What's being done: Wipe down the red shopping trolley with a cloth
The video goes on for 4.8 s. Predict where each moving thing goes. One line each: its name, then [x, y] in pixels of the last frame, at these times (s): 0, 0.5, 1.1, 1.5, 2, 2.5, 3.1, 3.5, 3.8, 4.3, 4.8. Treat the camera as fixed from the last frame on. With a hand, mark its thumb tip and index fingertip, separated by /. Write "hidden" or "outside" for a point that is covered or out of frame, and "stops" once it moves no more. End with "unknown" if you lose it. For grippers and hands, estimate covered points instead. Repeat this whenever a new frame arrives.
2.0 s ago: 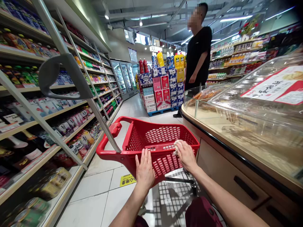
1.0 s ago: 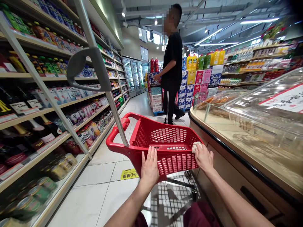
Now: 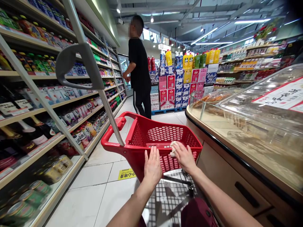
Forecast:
red shopping trolley: [157, 146] [158, 147] [157, 147] [156, 149] [153, 152] [152, 153] [155, 153] [158, 149] [157, 148] [156, 144] [156, 144]
off-white cleaning cloth: [174, 149] [194, 146] [163, 150] [151, 150] [150, 150] [133, 164] [150, 158] [164, 160] [176, 165] [184, 145] [196, 154]
left hand: [159, 164]/[158, 149] [159, 165]/[159, 151] [156, 165]/[157, 149] [142, 163]/[144, 148] [124, 161]/[125, 146] [116, 162]/[117, 145] [124, 161]/[121, 145] [154, 176]/[156, 160] [163, 172]/[166, 158] [163, 161]/[164, 148] [169, 166]/[171, 152]
right hand: [179, 151]/[176, 145] [190, 147]/[187, 143] [170, 153]/[166, 146] [155, 155]/[153, 147] [150, 155]/[148, 147] [135, 175]/[128, 174] [154, 167]/[146, 162] [169, 167]/[162, 161] [179, 168]/[172, 162] [188, 160]/[183, 153] [201, 166]/[193, 156]

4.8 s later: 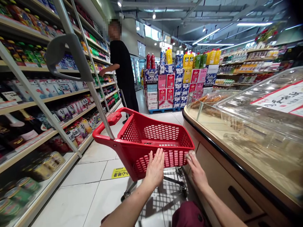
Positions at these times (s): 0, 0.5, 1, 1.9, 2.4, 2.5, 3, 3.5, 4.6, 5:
red shopping trolley: [148, 144] [148, 144] [147, 146] [146, 153] [145, 150] [145, 150] [147, 148] [147, 143] [140, 147] [140, 148]
off-white cleaning cloth: [190, 155] [181, 162] [160, 146] [132, 158] [119, 163] [117, 144] [131, 142] [140, 144] [141, 133] [154, 137]
left hand: [161, 167]/[164, 153] [153, 171]/[157, 156] [143, 171]/[145, 156] [120, 178]/[122, 161] [107, 169]/[107, 152] [104, 159]/[103, 143] [113, 147]/[111, 139] [134, 155]/[130, 150] [137, 138]/[142, 128] [147, 138]/[152, 134]
right hand: [194, 167]/[187, 157] [185, 169]/[177, 160] [165, 163]/[159, 156] [137, 166]/[127, 162] [120, 168]/[113, 161] [119, 155]/[114, 146] [133, 147]/[129, 140] [145, 148]/[138, 138] [141, 137]/[142, 126] [155, 137]/[158, 125]

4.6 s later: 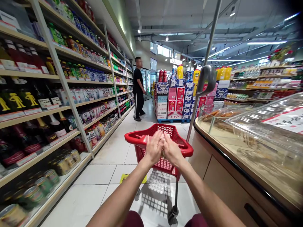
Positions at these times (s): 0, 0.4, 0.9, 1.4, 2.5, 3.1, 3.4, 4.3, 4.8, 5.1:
off-white cleaning cloth: [162, 139] [172, 143] [153, 138] [144, 139] [144, 139] [160, 142] [154, 139] [176, 147] [154, 138] [172, 145]
left hand: [159, 142]/[163, 134] [166, 143]/[170, 140] [155, 143]/[158, 139] [149, 139]/[151, 138] [147, 145]/[150, 142] [160, 147]/[162, 142] [159, 141]/[162, 138] [172, 152]/[175, 147] [156, 144]/[159, 140] [168, 150]/[172, 147]
right hand: [162, 142]/[162, 133] [174, 143]/[176, 133] [179, 147]/[178, 137] [177, 152]/[173, 143] [176, 155]/[172, 145] [179, 151]/[179, 139] [181, 149]/[181, 137] [186, 147]/[189, 135] [182, 146]/[186, 135] [186, 147]/[189, 136]

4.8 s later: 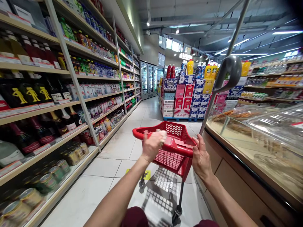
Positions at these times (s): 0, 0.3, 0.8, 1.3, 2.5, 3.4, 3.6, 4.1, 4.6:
red shopping trolley: [168, 148] [168, 149] [169, 149] [172, 149] [179, 153] [162, 160] [162, 163] [168, 169] [170, 169]
off-white cleaning cloth: [162, 136] [182, 144] [155, 134] [170, 138] [184, 150] [169, 158] [181, 163] [139, 163] [133, 165]
left hand: [164, 142]/[168, 138] [177, 149]/[181, 146] [162, 138]/[166, 135] [169, 142]/[173, 139] [182, 154]/[185, 151] [172, 165]/[176, 160] [174, 169]/[177, 162] [143, 168]/[146, 162] [133, 171]/[136, 163]
right hand: [193, 147]/[198, 134] [198, 148]/[201, 136] [198, 149]/[200, 136] [201, 149]/[202, 137] [193, 144]/[189, 141] [207, 164]/[198, 158] [202, 167]/[201, 166] [198, 169]/[198, 161] [201, 166]/[201, 159]

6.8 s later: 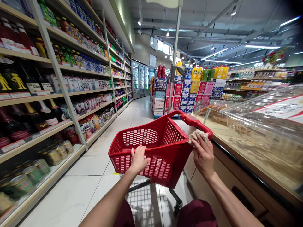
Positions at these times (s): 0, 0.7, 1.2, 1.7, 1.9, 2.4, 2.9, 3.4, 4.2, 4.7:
off-white cleaning cloth: [198, 137] [168, 153] [138, 153] [122, 173] [128, 153] [147, 165] [161, 153] [174, 147] [191, 135] [183, 144]
left hand: [144, 160]/[148, 151] [138, 165]/[145, 150] [113, 167]/[122, 155] [109, 167]/[120, 153] [112, 166]/[122, 153] [125, 161]/[132, 151] [138, 160]/[142, 148] [150, 158]/[152, 145] [147, 162]/[150, 147] [161, 158]/[158, 146]
right hand: [192, 155]/[190, 147] [169, 166]/[162, 160] [140, 169]/[134, 164] [121, 180]/[119, 178] [130, 169]/[124, 165] [147, 170]/[143, 167] [162, 163]/[156, 157] [175, 159]/[169, 153] [186, 141]/[186, 133] [185, 146]/[182, 139]

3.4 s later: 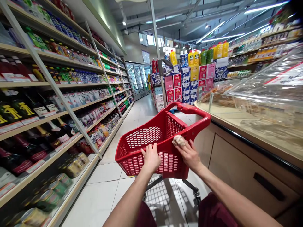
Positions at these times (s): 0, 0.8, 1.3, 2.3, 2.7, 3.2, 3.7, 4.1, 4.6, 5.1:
red shopping trolley: [159, 144] [158, 148] [156, 151] [151, 150] [151, 150] [151, 150] [151, 149] [153, 149] [157, 150] [159, 150]
off-white cleaning cloth: [179, 141] [193, 126] [185, 137] [174, 159] [178, 158] [169, 167] [204, 124] [177, 147] [176, 131] [155, 151]
left hand: [156, 156]/[156, 144] [154, 161]/[155, 145] [167, 156]/[162, 144] [173, 165]/[175, 153] [166, 162]/[163, 155] [176, 173]/[172, 165] [151, 150]/[148, 142] [138, 160]/[142, 148] [144, 163]/[147, 149] [132, 166]/[137, 153]
right hand: [182, 154]/[175, 148] [190, 133]/[188, 125] [188, 140]/[184, 132] [171, 155]/[173, 147] [181, 152]/[186, 148] [178, 162]/[173, 158] [202, 134]/[203, 120] [184, 151]/[176, 147] [182, 150]/[173, 143] [165, 164]/[156, 162]

